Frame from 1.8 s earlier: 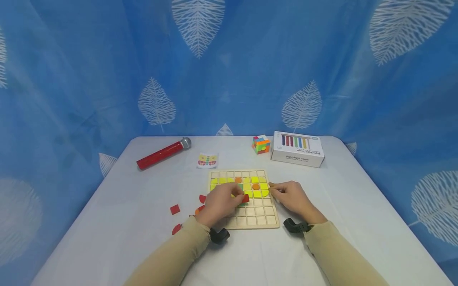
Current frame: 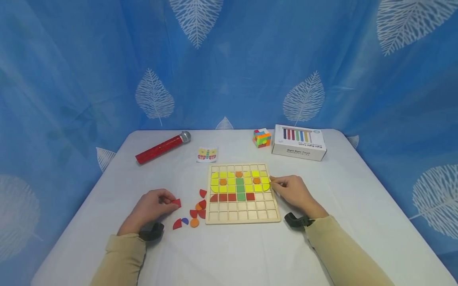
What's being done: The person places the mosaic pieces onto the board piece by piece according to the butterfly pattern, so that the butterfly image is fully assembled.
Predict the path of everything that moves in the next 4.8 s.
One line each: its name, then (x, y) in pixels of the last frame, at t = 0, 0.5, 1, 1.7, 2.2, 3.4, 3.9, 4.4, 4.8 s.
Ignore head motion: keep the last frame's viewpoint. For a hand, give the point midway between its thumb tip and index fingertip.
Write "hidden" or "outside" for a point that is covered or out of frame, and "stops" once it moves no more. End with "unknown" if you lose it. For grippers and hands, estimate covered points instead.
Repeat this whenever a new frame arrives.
red square tile: (176, 203) (200, 196) (256, 193) (260, 197) stops
left hand: (177, 206) (200, 195) (255, 192) (260, 195) (208, 187) (202, 192) (200, 192) (199, 192) (202, 184)

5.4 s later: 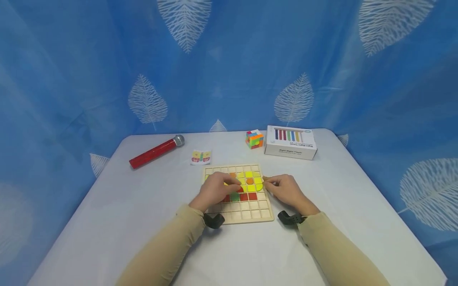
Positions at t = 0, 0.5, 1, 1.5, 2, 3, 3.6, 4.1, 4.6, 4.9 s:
red quarter-circle tile: (240, 190) (262, 195) stops
red quarter-circle tile: (196, 204) (196, 204) (196, 204) (196, 204) (196, 204) (194, 203) (200, 206) (206, 210) stops
left hand: (241, 188) (264, 192) (263, 195) (231, 188) (194, 204) (196, 207) (202, 210) (206, 215) (207, 213) (205, 208)

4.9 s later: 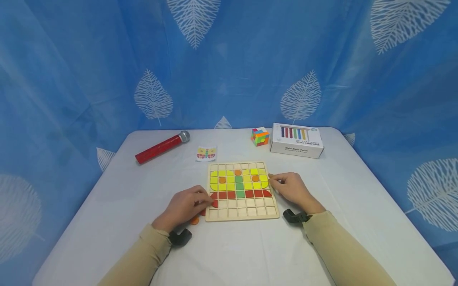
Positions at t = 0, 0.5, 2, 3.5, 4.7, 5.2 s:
orange round tile: hidden (196, 204) (222, 202) stops
red quarter-circle tile: (194, 211) (194, 211) hidden hidden (190, 202) (193, 198)
left hand: (212, 205) (196, 205) (222, 202) (213, 194) (193, 205) (195, 202)

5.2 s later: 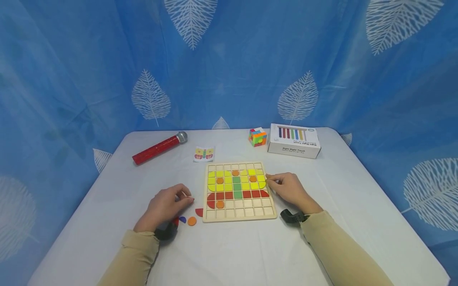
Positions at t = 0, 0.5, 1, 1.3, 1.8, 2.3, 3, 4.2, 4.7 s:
red quarter-circle tile: (190, 199) (221, 203) (230, 204) stops
blue semicircle tile: (182, 219) (182, 219) (182, 219) (182, 219) (182, 219) (182, 219) (182, 219) (187, 211) (197, 204)
left hand: (192, 202) (223, 202) (232, 205) (232, 207) (233, 209) (232, 207) (189, 212) (188, 214) (197, 209)

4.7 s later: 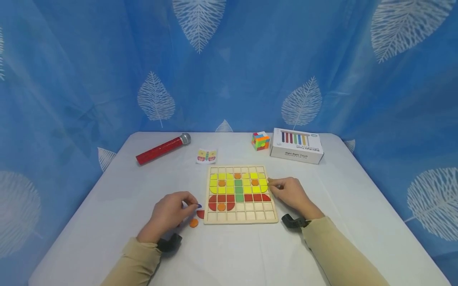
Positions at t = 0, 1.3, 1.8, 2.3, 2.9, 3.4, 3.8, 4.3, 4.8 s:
blue semicircle tile: (199, 206) (243, 210) (242, 204) stops
red quarter-circle tile: (176, 222) (176, 222) (176, 222) (176, 222) (176, 221) (188, 214) (234, 206) (249, 207) (251, 206)
left hand: (198, 210) (242, 214) (240, 210) (228, 202) (179, 224) (192, 219) (234, 211) (252, 211) (253, 211)

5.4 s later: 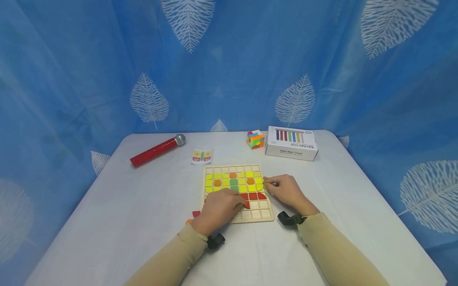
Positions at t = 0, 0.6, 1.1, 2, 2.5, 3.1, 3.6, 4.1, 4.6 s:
orange round tile: (189, 222) (189, 222) (191, 224) (252, 203) (256, 205) (255, 205) (255, 205) (255, 205) hidden
red quarter-circle tile: (196, 214) (196, 214) (196, 214) (196, 214) (196, 214) (196, 214) (194, 214) (195, 208) (255, 207)
left hand: (243, 206) (194, 216) (193, 224) (252, 201) (256, 204) (198, 211) (197, 219) (199, 214) (254, 212)

